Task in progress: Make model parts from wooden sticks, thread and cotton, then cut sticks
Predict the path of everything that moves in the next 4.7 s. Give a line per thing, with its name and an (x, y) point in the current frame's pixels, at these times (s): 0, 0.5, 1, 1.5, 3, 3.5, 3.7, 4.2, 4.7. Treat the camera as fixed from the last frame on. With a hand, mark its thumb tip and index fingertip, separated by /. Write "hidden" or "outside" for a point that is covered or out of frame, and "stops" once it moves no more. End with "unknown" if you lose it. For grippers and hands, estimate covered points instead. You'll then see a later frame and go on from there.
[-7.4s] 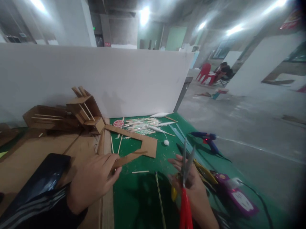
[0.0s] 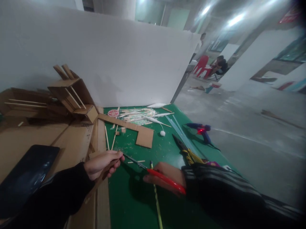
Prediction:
red and yellow scissors: (151, 171) (168, 171) (162, 155) (162, 152) (151, 167) (149, 168) stops
narrow cardboard strip: (101, 174) (69, 148) (90, 139) stops
left hand: (126, 150)/(123, 160) (107, 137)/(104, 139) (118, 133)/(117, 132) (117, 113)/(115, 110) (140, 136)/(138, 140) stops
right hand: (146, 178)/(162, 188) (159, 171)/(166, 184) (156, 159)/(152, 155) (156, 151)/(152, 150) (145, 180)/(138, 157) (144, 178)/(141, 157) (144, 176)/(139, 162) (144, 174)/(139, 163) (144, 175)/(142, 173)

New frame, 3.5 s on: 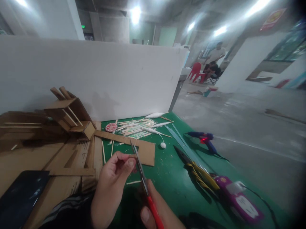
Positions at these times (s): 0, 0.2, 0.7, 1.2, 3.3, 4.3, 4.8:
left hand: (133, 159)/(132, 161) (133, 159)/(132, 161) (132, 159)/(131, 164) (132, 158)/(130, 163) (137, 158)/(132, 163) (137, 161)/(132, 168) (139, 164)/(128, 169)
right hand: (141, 209)/(138, 178) (140, 207)/(136, 185) (140, 204)/(136, 187) (140, 205)/(140, 200) unknown

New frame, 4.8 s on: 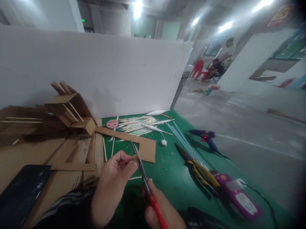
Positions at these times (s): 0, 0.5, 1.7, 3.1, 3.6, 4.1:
small cardboard piece: (135, 157) (135, 157) (133, 160) (135, 166) (134, 167) (133, 167)
left hand: (141, 160)/(130, 165) (140, 160)/(129, 163) (136, 159)/(128, 164) (139, 168)/(131, 169) (136, 169)/(129, 169) (136, 169)/(128, 169)
right hand: (146, 211)/(136, 188) (144, 208)/(137, 189) (146, 210)/(144, 203) (147, 211)/(139, 191) stops

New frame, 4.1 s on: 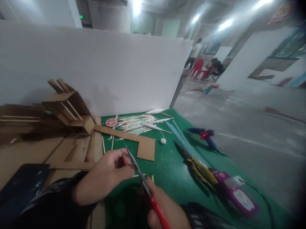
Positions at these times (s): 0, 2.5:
left hand: (135, 168)/(127, 167) (138, 159)/(134, 162)
right hand: (147, 214)/(136, 188) (152, 209)/(136, 193)

